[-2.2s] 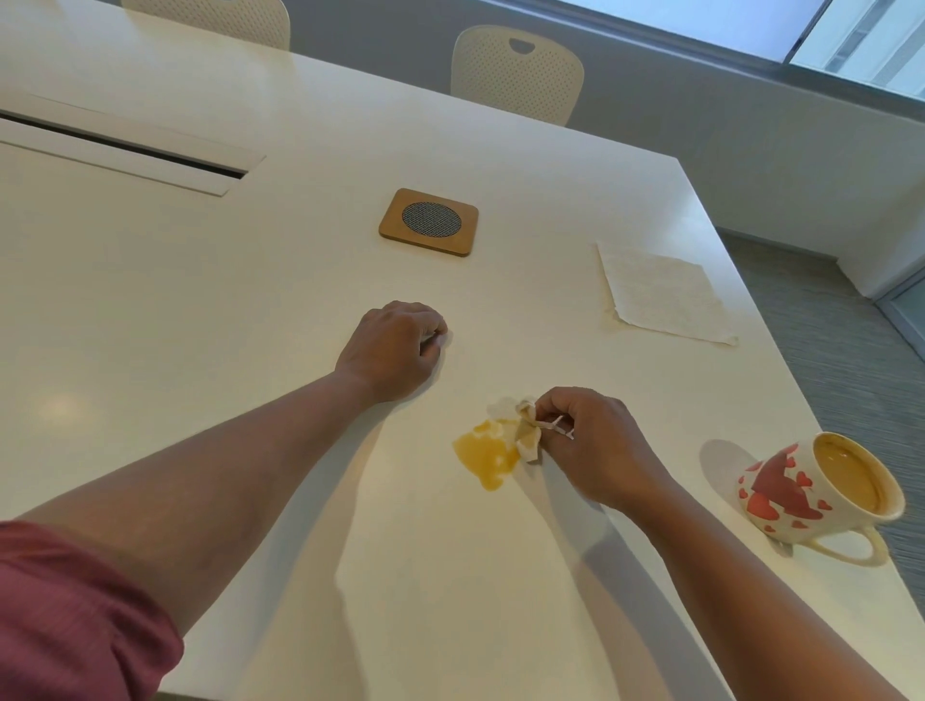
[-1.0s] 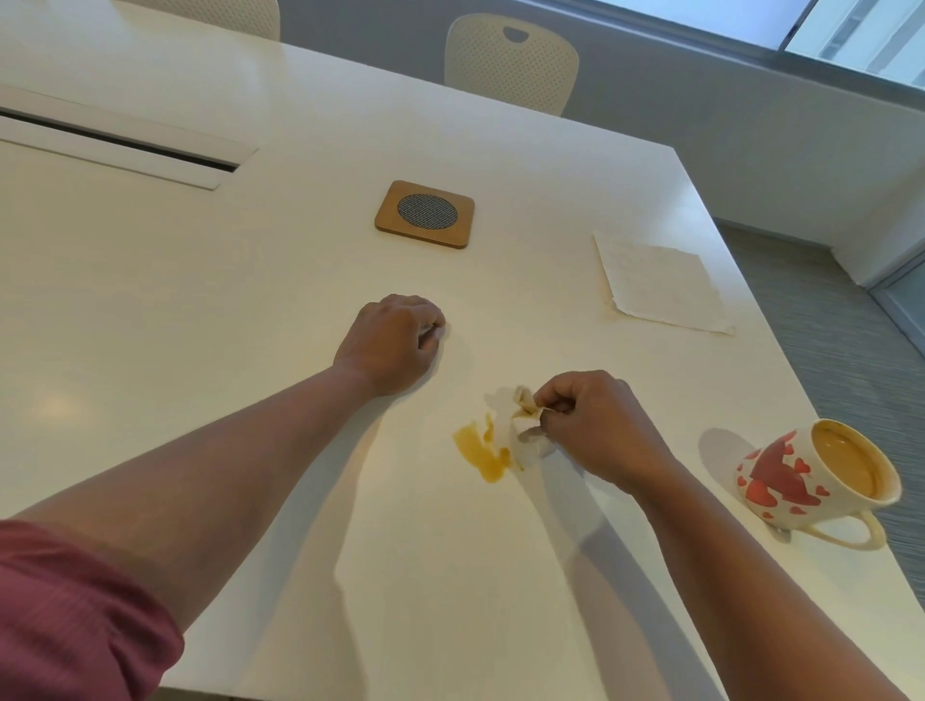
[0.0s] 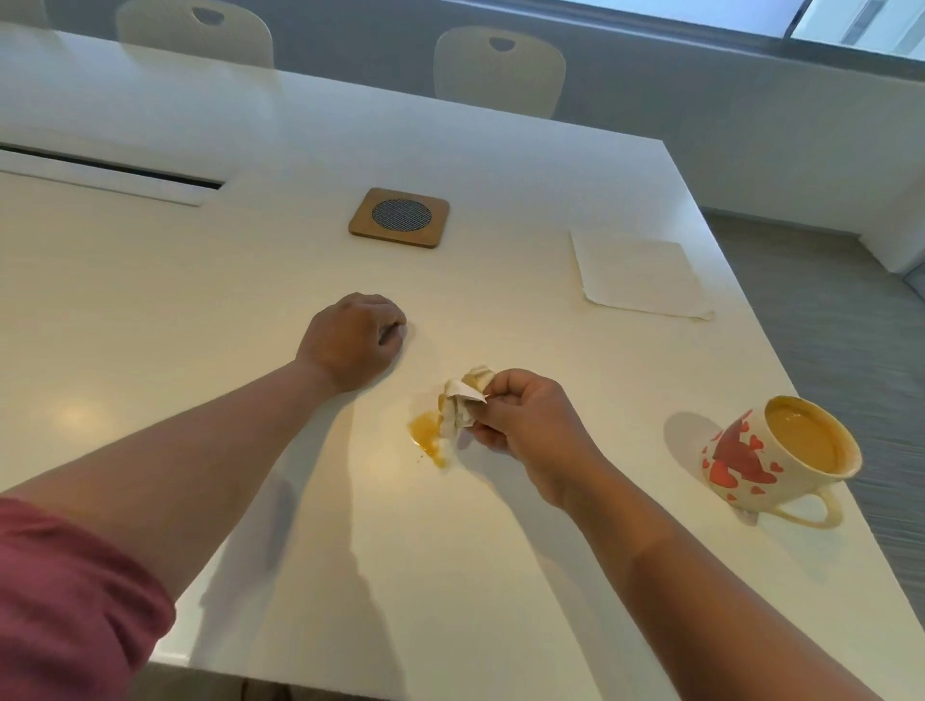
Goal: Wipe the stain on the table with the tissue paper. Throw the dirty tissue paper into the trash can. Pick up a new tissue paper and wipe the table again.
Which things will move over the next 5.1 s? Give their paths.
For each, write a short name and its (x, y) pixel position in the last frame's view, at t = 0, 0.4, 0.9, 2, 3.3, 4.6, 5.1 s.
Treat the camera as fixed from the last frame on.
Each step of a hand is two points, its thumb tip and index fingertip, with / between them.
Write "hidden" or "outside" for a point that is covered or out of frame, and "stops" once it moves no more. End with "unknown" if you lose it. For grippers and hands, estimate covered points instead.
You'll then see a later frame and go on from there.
crumpled stained tissue: (460, 405) (539, 413) (832, 573) (774, 649) hidden hidden hidden
white tissue sheet: (637, 275) (637, 275) (637, 275) (637, 275) (637, 275) (619, 284) (562, 324)
left hand: (394, 330)/(398, 333) (396, 327)/(405, 332) (709, 565)/(705, 576) outside/(918, 607) outside (587, 288)/(580, 297) (508, 266)/(509, 270)
right hand: (469, 406)/(475, 408) (541, 427)/(536, 412) (854, 591)/(861, 599) (794, 668)/(793, 669) (899, 458)/(887, 447) (697, 309)/(688, 314) (643, 309)/(623, 269)

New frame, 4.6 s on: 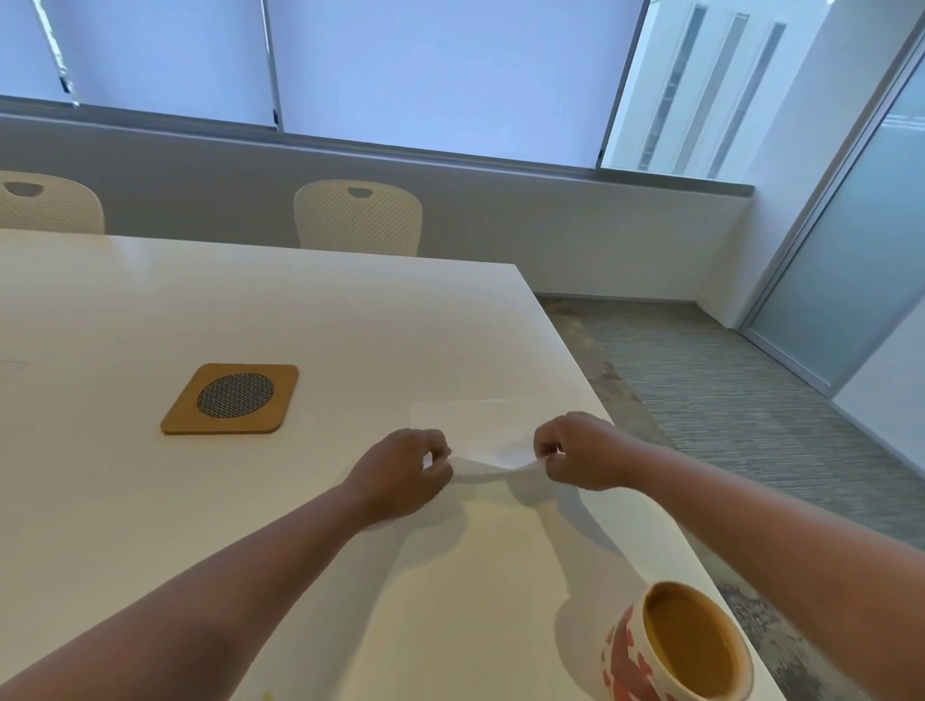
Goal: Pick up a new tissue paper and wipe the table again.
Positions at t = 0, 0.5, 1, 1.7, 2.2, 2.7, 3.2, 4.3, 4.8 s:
white tissue sheet: (484, 438) (426, 505) (416, 565) (420, 564) (403, 565) (398, 556) (390, 555) (355, 569) (314, 579)
left hand: (442, 464)/(438, 473) (346, 458)/(349, 462) (358, 495)/(356, 489) (360, 507)/(354, 481) (366, 523)/(381, 523) (368, 588)/(382, 519) (320, 557)/(345, 498) (235, 567)/(266, 539) (196, 552)/(245, 517)
right hand: (560, 461)/(553, 468) (495, 497)/(468, 449) (486, 563)/(493, 522) (481, 572)/(490, 538) (417, 559)/(435, 571) (369, 604)/(425, 526) (428, 619)/(440, 546) (407, 653)/(376, 612) (316, 646)/(311, 589)

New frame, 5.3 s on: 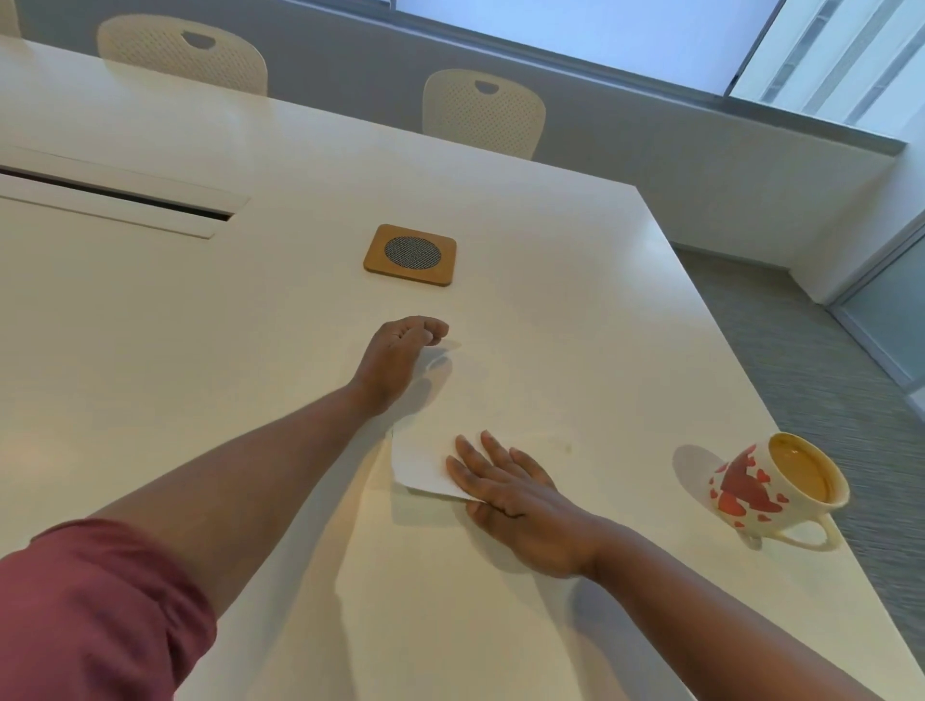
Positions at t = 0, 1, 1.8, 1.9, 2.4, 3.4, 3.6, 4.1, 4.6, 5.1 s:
white tissue sheet: (441, 455) (413, 489) (538, 433) (532, 429) (539, 387) (454, 570) (498, 478) (528, 459) (440, 523) (455, 440)
right hand: (474, 502)/(448, 457) (420, 497)/(444, 436) (570, 420)/(528, 397) (571, 431)/(534, 411) (577, 414)/(556, 372) (490, 548)/(446, 540) (524, 488)/(507, 444) (529, 501)/(539, 481) (462, 570)/(443, 562) (507, 456)/(477, 447)

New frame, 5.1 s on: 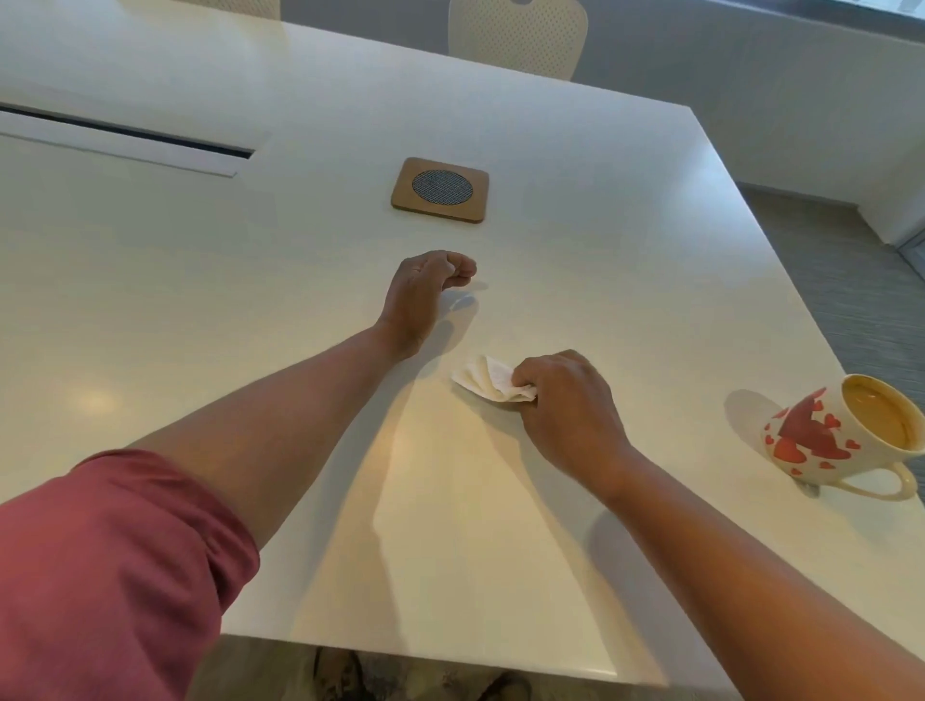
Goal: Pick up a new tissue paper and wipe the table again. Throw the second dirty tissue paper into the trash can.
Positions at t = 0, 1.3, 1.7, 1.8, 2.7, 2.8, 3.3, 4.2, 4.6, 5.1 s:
white tissue sheet: (491, 380) (554, 313) (461, 276) (427, 309) (400, 397) (411, 417) (639, 385) (482, 444) (769, 525) outside
left hand: (445, 271)/(473, 272) (399, 295)/(412, 297) (387, 290)/(405, 286) (386, 288)/(404, 285) (408, 304)/(413, 315) (415, 312)/(430, 318) (456, 332)/(498, 321) (501, 331)/(512, 332) (769, 481)/(798, 495) outside
right hand: (546, 397)/(514, 387) (555, 333)/(560, 328) (473, 307)/(463, 279) (453, 333)/(435, 302) (441, 421)/(416, 388) (451, 443)/(424, 410) (640, 409)/(638, 402) (508, 451)/(482, 446) (787, 507)/(786, 494) outside

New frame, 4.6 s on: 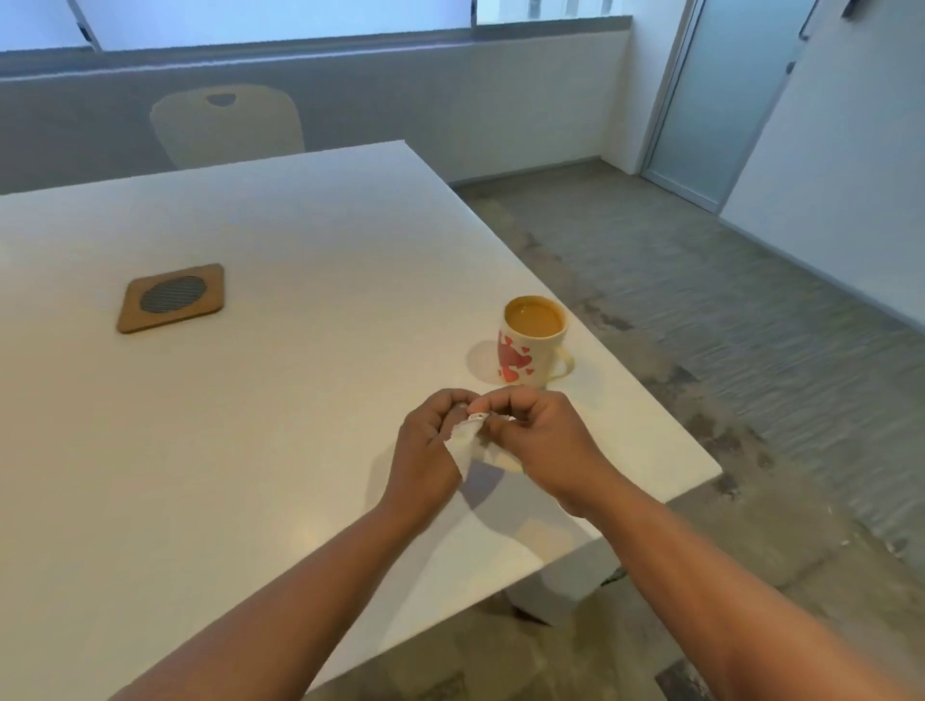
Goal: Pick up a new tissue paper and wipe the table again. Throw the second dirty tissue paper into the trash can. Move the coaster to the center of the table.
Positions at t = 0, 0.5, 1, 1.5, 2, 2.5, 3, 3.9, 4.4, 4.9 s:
white tissue sheet: (477, 441) (660, 383) (710, 344) (706, 354) (681, 441) hidden hidden hidden hidden hidden
left hand: (470, 408)/(488, 408) (654, 377)/(666, 352) (714, 352)/(720, 345) (709, 360)/(710, 358) (699, 374)/(683, 381) (676, 370)/(669, 380) (666, 370)/(672, 376) (484, 248)/(484, 240) (205, 303)/(193, 290) (113, 301)/(111, 304)
right hand: (482, 421)/(466, 414) (674, 398)/(652, 359) (715, 351)/(709, 341) (715, 365)/(709, 353) (684, 444)/(689, 438) (694, 500)/(678, 484) (665, 430)/(663, 433) (523, 259)/(506, 247) (282, 301)/(289, 275) (204, 303)/(197, 298)

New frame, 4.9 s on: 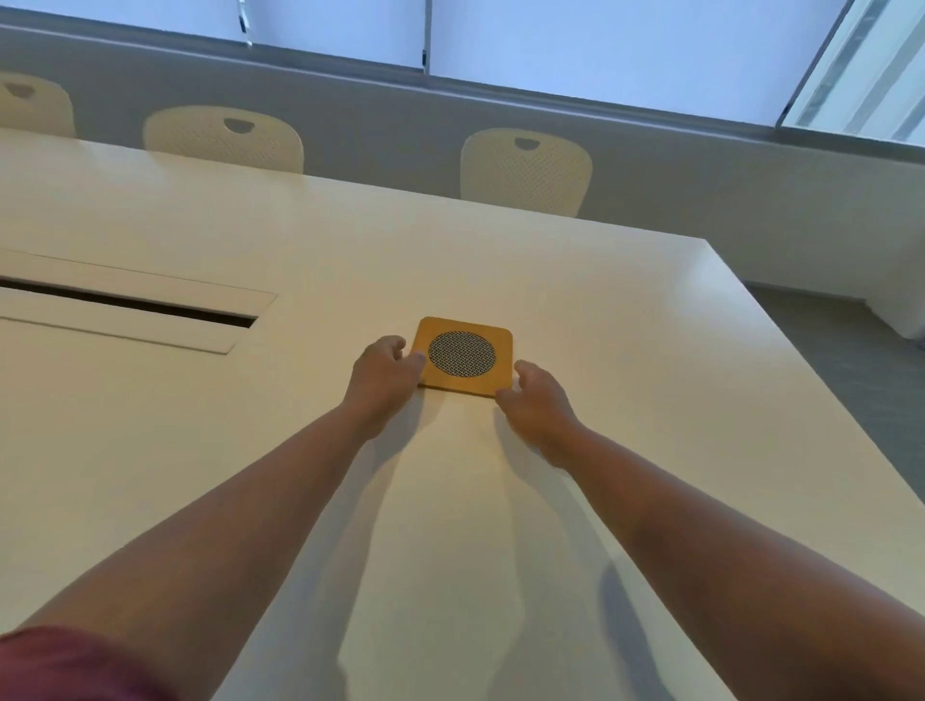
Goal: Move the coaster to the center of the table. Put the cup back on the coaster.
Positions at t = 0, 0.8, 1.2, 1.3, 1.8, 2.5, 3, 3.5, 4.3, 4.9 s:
square wooden coaster with mesh center: (462, 354) (526, 461) (588, 586) (594, 619) (615, 700) (613, 690) (615, 694) (617, 698) outside outside
left hand: (418, 351)/(408, 345) (470, 468)/(477, 469) (520, 599)/(533, 597) (524, 632)/(538, 625) outside (549, 695)/outside (552, 700)/outside outside (577, 694)/(538, 636) outside
right hand: (503, 392)/(496, 382) (596, 502)/(587, 482) (682, 643)/(678, 597) (693, 687)/(701, 622) outside outside outside outside outside outside

